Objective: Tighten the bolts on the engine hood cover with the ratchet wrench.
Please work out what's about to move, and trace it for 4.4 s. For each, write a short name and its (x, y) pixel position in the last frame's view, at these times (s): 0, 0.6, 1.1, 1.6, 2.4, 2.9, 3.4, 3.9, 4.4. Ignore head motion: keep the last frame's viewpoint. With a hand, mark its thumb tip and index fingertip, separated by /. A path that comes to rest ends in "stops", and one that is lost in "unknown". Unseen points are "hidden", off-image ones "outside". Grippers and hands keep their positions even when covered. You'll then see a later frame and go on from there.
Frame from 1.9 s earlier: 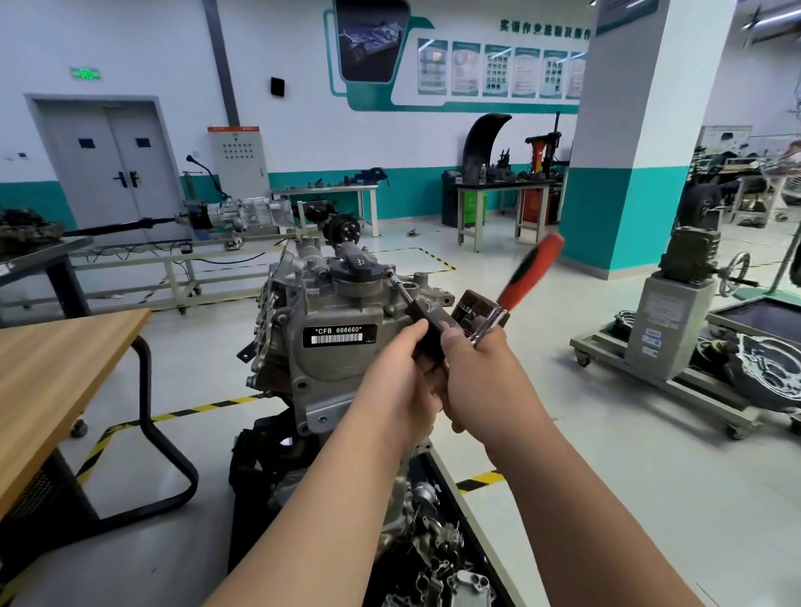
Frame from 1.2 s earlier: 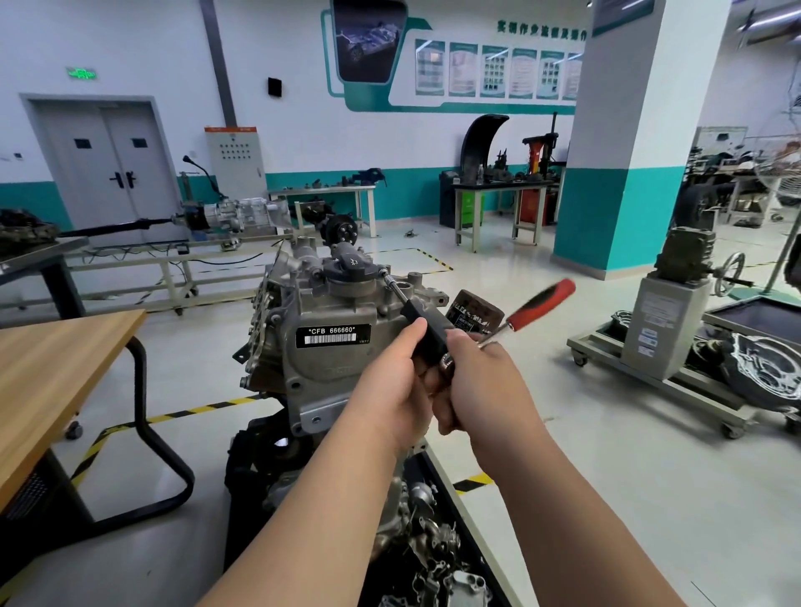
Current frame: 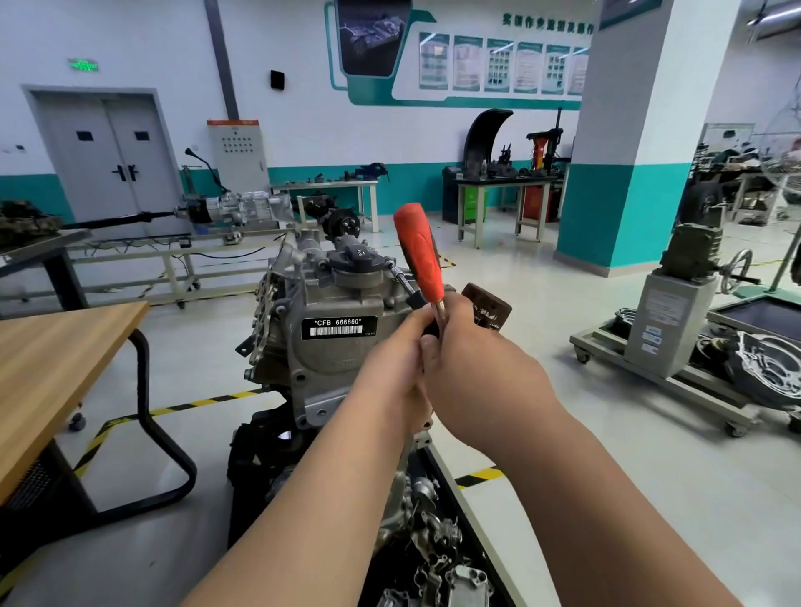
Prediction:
red-handled ratchet wrench with extension: (439, 307) (507, 348) (513, 351) (435, 308) (513, 359) (417, 304) (500, 320) (514, 317) (417, 284)
left hand: (445, 310)/(457, 328) (425, 308)/(450, 331) (427, 311)/(447, 343) (432, 310)/(450, 325) (420, 308)/(454, 339) (438, 296)/(442, 329) (415, 306)/(451, 339) (427, 303)/(458, 339) (431, 295)/(451, 302)
right hand: (429, 325)/(444, 285) (449, 322)/(426, 314) (451, 326)/(424, 334) (425, 324)/(456, 265) (449, 328)/(429, 320) (423, 330)/(441, 260) (441, 317)/(425, 332) (458, 307)/(432, 327) (424, 305)/(430, 278)

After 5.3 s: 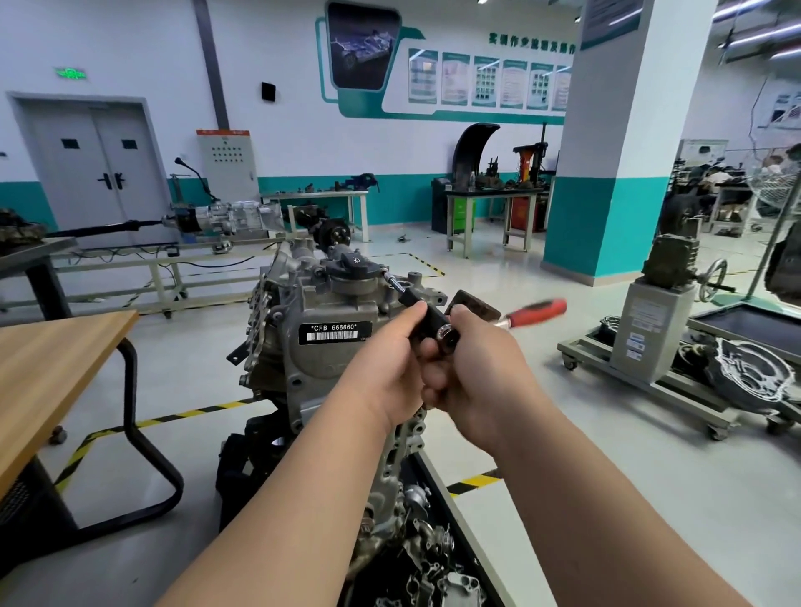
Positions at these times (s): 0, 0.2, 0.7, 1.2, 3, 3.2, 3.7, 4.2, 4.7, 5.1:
red-handled ratchet wrench with extension: (503, 323) (454, 270) (475, 286) (516, 372) (452, 269) (397, 315) (476, 288) (495, 353) (428, 305) (442, 313)
left hand: (427, 306)/(444, 336) (428, 306)/(449, 310) (411, 304)/(450, 313) (417, 308)/(439, 338) (423, 308)/(447, 313) (417, 331)/(439, 340) (403, 303)/(436, 313) (417, 315)/(432, 343) (426, 304)/(442, 308) (436, 303)/(458, 313)
right hand: (449, 307)/(427, 330) (429, 298)/(444, 298) (430, 302)/(434, 309) (441, 330)/(435, 316) (429, 306)/(442, 302) (438, 319)/(421, 269) (427, 300)/(424, 323) (444, 327)/(424, 331) (416, 317)/(425, 291) (424, 326)/(433, 304)

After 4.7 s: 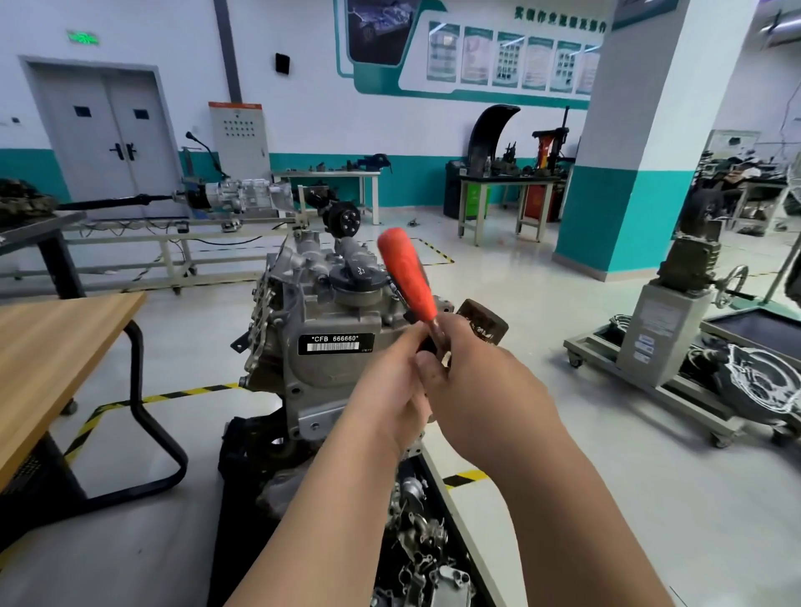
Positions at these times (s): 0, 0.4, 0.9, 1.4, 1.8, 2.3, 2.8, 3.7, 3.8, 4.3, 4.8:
red-handled ratchet wrench with extension: (433, 325) (447, 336) (499, 386) (507, 368) (452, 328) (431, 343) (507, 359) (504, 324) (484, 311) (486, 319) (500, 379)
left hand: (431, 323)/(448, 327) (442, 322)/(464, 335) (420, 335)/(459, 365) (431, 336)/(457, 387) (433, 332)/(453, 338) (436, 333)/(453, 336) (420, 328)/(448, 342) (438, 335)/(452, 342) (438, 332)/(456, 338) (423, 325)/(446, 340) (423, 339)/(442, 357)
right hand: (419, 342)/(430, 314) (427, 352)/(438, 327) (463, 354)/(433, 341) (455, 352)/(423, 375) (423, 353)/(451, 320) (420, 356)/(445, 338) (463, 339)/(423, 355) (454, 336)/(457, 349) (445, 334)/(462, 325) (434, 328)/(434, 341) (450, 351)/(428, 357)

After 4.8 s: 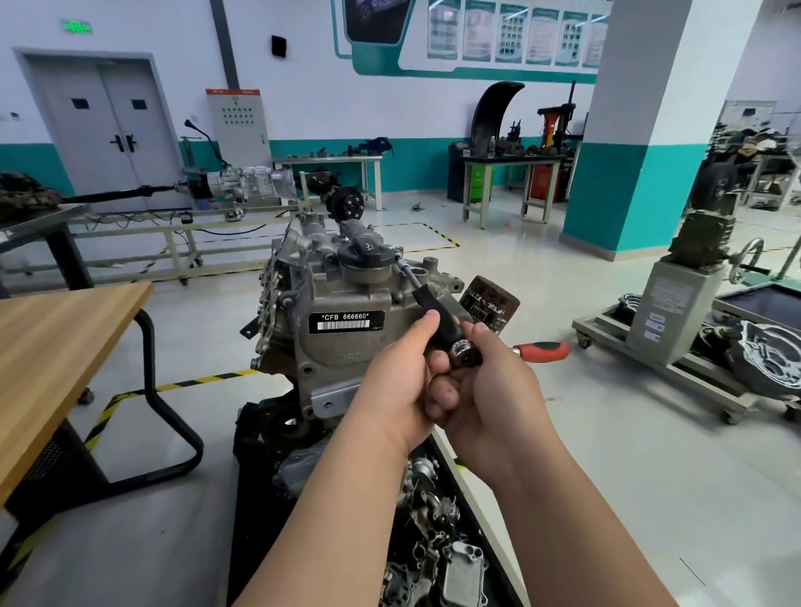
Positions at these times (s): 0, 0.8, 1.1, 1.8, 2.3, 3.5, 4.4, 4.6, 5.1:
red-handled ratchet wrench with extension: (514, 352) (484, 291) (463, 297) (519, 357) (523, 316) (516, 352) (482, 287) (441, 292) (499, 298)
left hand: (435, 313)/(454, 332) (442, 310)/(461, 322) (433, 310)/(469, 322) (442, 319)/(462, 366) (445, 310)/(468, 348) (441, 313)/(450, 359) (443, 314)/(474, 314) (439, 307)/(471, 307) (434, 302)/(459, 326)
right hand: (462, 325)/(440, 330) (442, 312)/(456, 305) (429, 317)/(446, 299) (472, 326)/(446, 334) (468, 314)/(450, 349) (463, 318)/(443, 316) (444, 308)/(450, 316) (434, 301)/(444, 298) (434, 312)/(431, 337)

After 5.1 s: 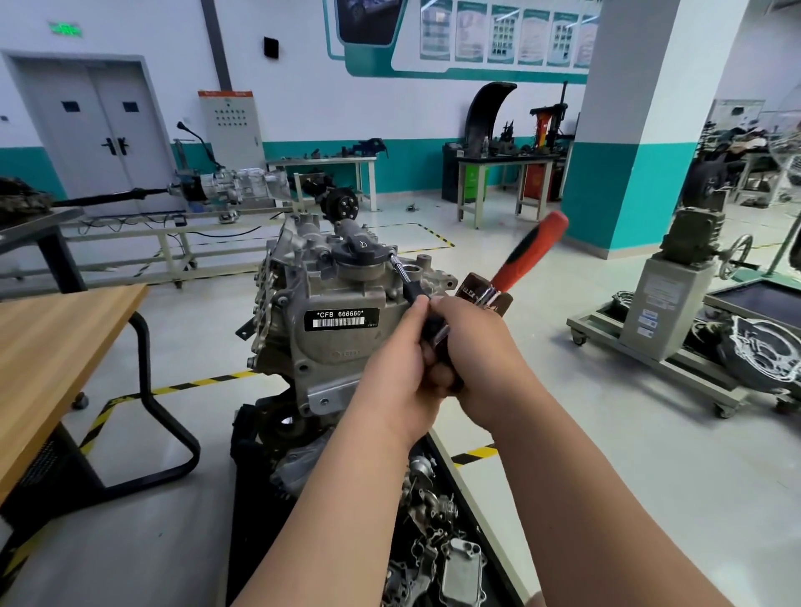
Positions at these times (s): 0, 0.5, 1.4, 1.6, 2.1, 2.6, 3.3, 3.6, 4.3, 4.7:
red-handled ratchet wrench with extension: (491, 293) (508, 340) (429, 297) (430, 295) (486, 289) (500, 284) (409, 301) (424, 299) (456, 289) (435, 330)
left hand: (428, 298)/(452, 321) (418, 285)/(456, 307) (430, 286)/(448, 295) (426, 291)/(445, 298) (416, 276)/(441, 303) (422, 281)/(439, 307) (418, 285)/(436, 296) (423, 285)/(451, 293) (441, 285)/(449, 298) (443, 288)/(456, 300)
right hand: (428, 308)/(424, 331) (436, 313)/(443, 299) (416, 290)/(429, 307) (409, 290)/(422, 318) (420, 283)/(422, 299) (430, 290)/(431, 315) (406, 286)/(442, 315) (425, 286)/(444, 312) (419, 308)/(435, 334) (438, 327)/(455, 334)

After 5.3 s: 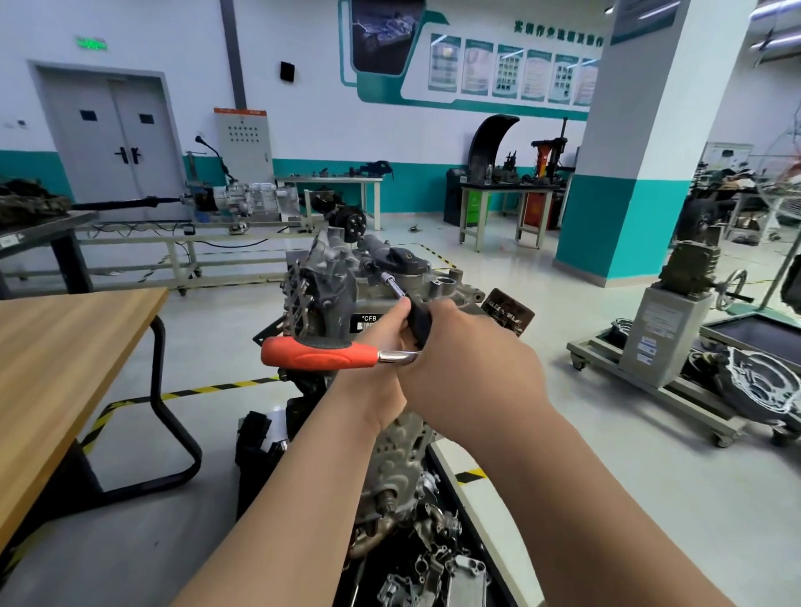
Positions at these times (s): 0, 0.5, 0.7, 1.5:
red-handled ratchet wrench with extension: (386, 357) (361, 344) stops
left hand: (410, 303)/(436, 317) (391, 295)/(419, 302) (389, 293)/(418, 300) (392, 296)/(417, 307)
right hand: (415, 343)/(422, 327) (395, 332)/(401, 312) (396, 331)/(398, 311) (394, 339)/(395, 316)

